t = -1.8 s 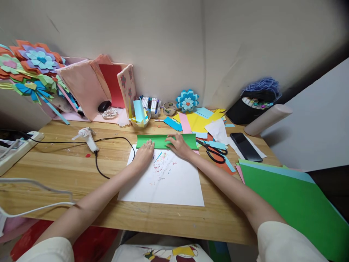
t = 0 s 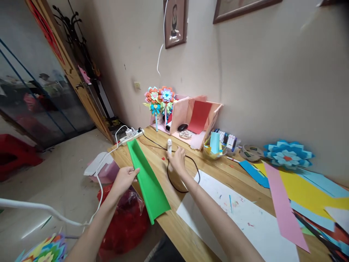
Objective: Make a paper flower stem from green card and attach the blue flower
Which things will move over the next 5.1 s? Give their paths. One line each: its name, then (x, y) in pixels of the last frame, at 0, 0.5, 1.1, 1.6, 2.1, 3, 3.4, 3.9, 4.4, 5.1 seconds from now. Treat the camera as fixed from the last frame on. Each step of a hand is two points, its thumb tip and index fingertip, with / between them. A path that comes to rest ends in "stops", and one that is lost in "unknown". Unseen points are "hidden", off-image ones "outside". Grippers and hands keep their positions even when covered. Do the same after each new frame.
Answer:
partly rolled green card: (148, 180) (161, 172) (174, 175) (173, 177) (176, 179) (178, 180) (178, 180) (177, 179) (179, 179) (180, 181)
white hot glue gun: (170, 148) (177, 145) (181, 142) (181, 140) (182, 140) (185, 143) (187, 142) (189, 145) (192, 148) (195, 142)
left hand: (145, 170)/(139, 176) (157, 160)/(154, 167) (170, 162)/(165, 168) (170, 163)/(164, 169) (171, 164)/(164, 169) (174, 165)/(170, 171) (175, 165)/(171, 171) (175, 166)/(170, 172) (177, 166)/(174, 172) (179, 166)/(175, 172)
right hand: (169, 153)/(175, 150) (177, 148)/(178, 151) (179, 150)/(178, 157) (178, 149)/(178, 154) (178, 149)/(175, 156) (182, 151)/(179, 159) (183, 150)/(180, 161) (185, 154)/(185, 165) (187, 158)/(188, 166) (188, 150)/(189, 159)

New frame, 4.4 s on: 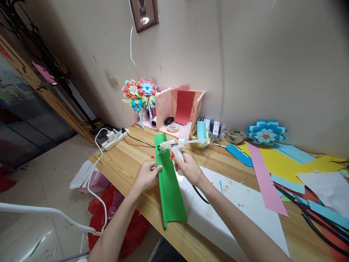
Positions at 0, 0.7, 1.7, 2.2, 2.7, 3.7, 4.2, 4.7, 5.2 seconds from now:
partly rolled green card: (168, 180) (170, 181) (169, 179) (170, 181) (165, 185) (160, 196) (165, 208) (165, 205) (173, 190)
white hot glue gun: (176, 147) (178, 139) (182, 154) (188, 148) (196, 142) (166, 148) stops
left hand: (165, 166)/(162, 172) (167, 166)/(164, 172) (167, 166)/(164, 170) (167, 166)/(164, 170) (164, 168)/(162, 172) (164, 175)/(161, 182) (179, 189)/(166, 191) (180, 192)/(171, 194) (180, 189)/(173, 189)
right hand: (174, 157)/(176, 164) (174, 147)/(176, 157) (181, 165)/(184, 174) (184, 160)/(186, 168) (192, 147)/(190, 152) (178, 138)/(175, 132) (190, 169)/(183, 174) (199, 182)/(192, 181) (200, 195)/(196, 191)

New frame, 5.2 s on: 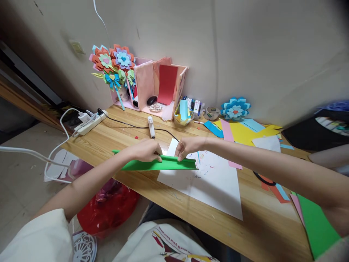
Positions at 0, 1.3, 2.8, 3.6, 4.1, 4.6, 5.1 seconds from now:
partly rolled green card: (156, 163) (152, 117) (148, 116) (142, 119) (124, 121) (124, 123) (132, 122)
left hand: (163, 161)/(156, 162) (159, 147)/(160, 146) (145, 149)/(144, 147) (139, 150)/(141, 151) (124, 151)/(127, 151) (114, 152)/(119, 153) (121, 148)/(125, 151)
right hand: (180, 163)/(177, 160) (155, 142)/(157, 140) (143, 140)/(145, 140) (138, 142)/(137, 145) (118, 144)/(117, 147) (146, 133)/(150, 131) (153, 137)/(156, 142)

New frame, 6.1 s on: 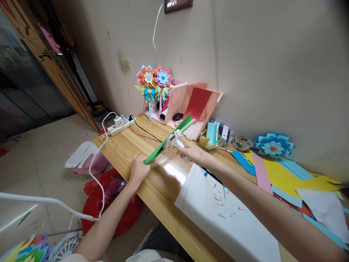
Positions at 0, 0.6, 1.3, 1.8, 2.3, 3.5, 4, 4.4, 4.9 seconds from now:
partly rolled green card: (168, 139) (168, 143) (167, 141) (169, 141) (170, 141) (187, 132) (284, 160) (269, 161) (264, 165)
white hot glue gun: (177, 138) (186, 131) (188, 128) (199, 119) (208, 114) (166, 134) stops
left hand: (153, 160)/(155, 163) (149, 162)/(156, 163) (149, 161)/(155, 163) (148, 162)/(154, 162) (148, 161)/(155, 162) (172, 167)/(172, 165) (245, 184)/(241, 185) (249, 185)/(242, 192) (247, 187)/(237, 194)
right hand: (176, 150)/(180, 155) (187, 143)/(190, 147) (189, 140)/(193, 143) (197, 129)/(201, 134) (205, 123)/(209, 128) unknown

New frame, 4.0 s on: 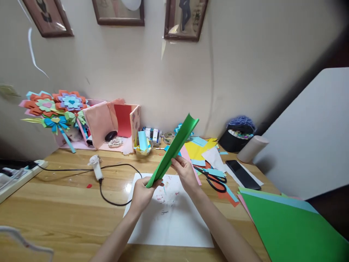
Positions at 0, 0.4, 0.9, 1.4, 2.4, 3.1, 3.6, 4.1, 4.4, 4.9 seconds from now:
partly rolled green card: (173, 149) (170, 152) (171, 156) (172, 157) (176, 162) (177, 165) (180, 166) (179, 167) (179, 166) (183, 169)
left hand: (161, 180)/(162, 181) (166, 178)/(167, 185) (165, 180)/(166, 189) (167, 183)/(168, 191) (170, 186)/(167, 197) (173, 188)/(171, 200) (175, 190)/(172, 204) (173, 189)/(169, 202) (174, 190)/(170, 202) (177, 193)/(173, 206)
right hand: (171, 159)/(167, 154) (172, 157)/(168, 156) (173, 155)/(170, 155) (178, 152)/(174, 153) (184, 149)/(182, 149) (188, 147)/(185, 147) (196, 144)/(201, 136) (195, 144)/(200, 136) (192, 145)/(195, 137) (200, 141)/(195, 149)

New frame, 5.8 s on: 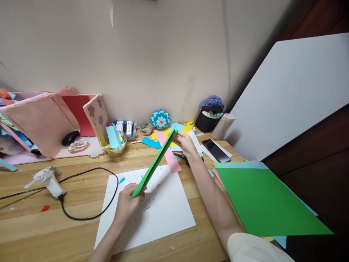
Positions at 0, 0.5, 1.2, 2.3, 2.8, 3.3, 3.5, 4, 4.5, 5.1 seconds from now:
partly rolled green card: (155, 162) (153, 162) (127, 148) (135, 159) (140, 160) (139, 159) (139, 159) (142, 158) (134, 169) (154, 152)
left hand: (143, 191)/(145, 198) (145, 187)/(144, 200) (127, 179)/(130, 189) (137, 183)/(143, 188) (139, 184)/(143, 192) (137, 184)/(141, 192) (137, 185)/(140, 192) (130, 181)/(129, 182) (112, 169)/(112, 171) (157, 159)/(157, 161)
right hand: (172, 134)/(172, 134) (161, 142)/(160, 143) (146, 144)/(144, 146) (143, 133)/(143, 136) (153, 123)/(154, 120) (154, 123)/(155, 121) (153, 124)/(154, 121) (162, 133)/(166, 130) (165, 168)/(165, 164) (168, 175)/(164, 173)

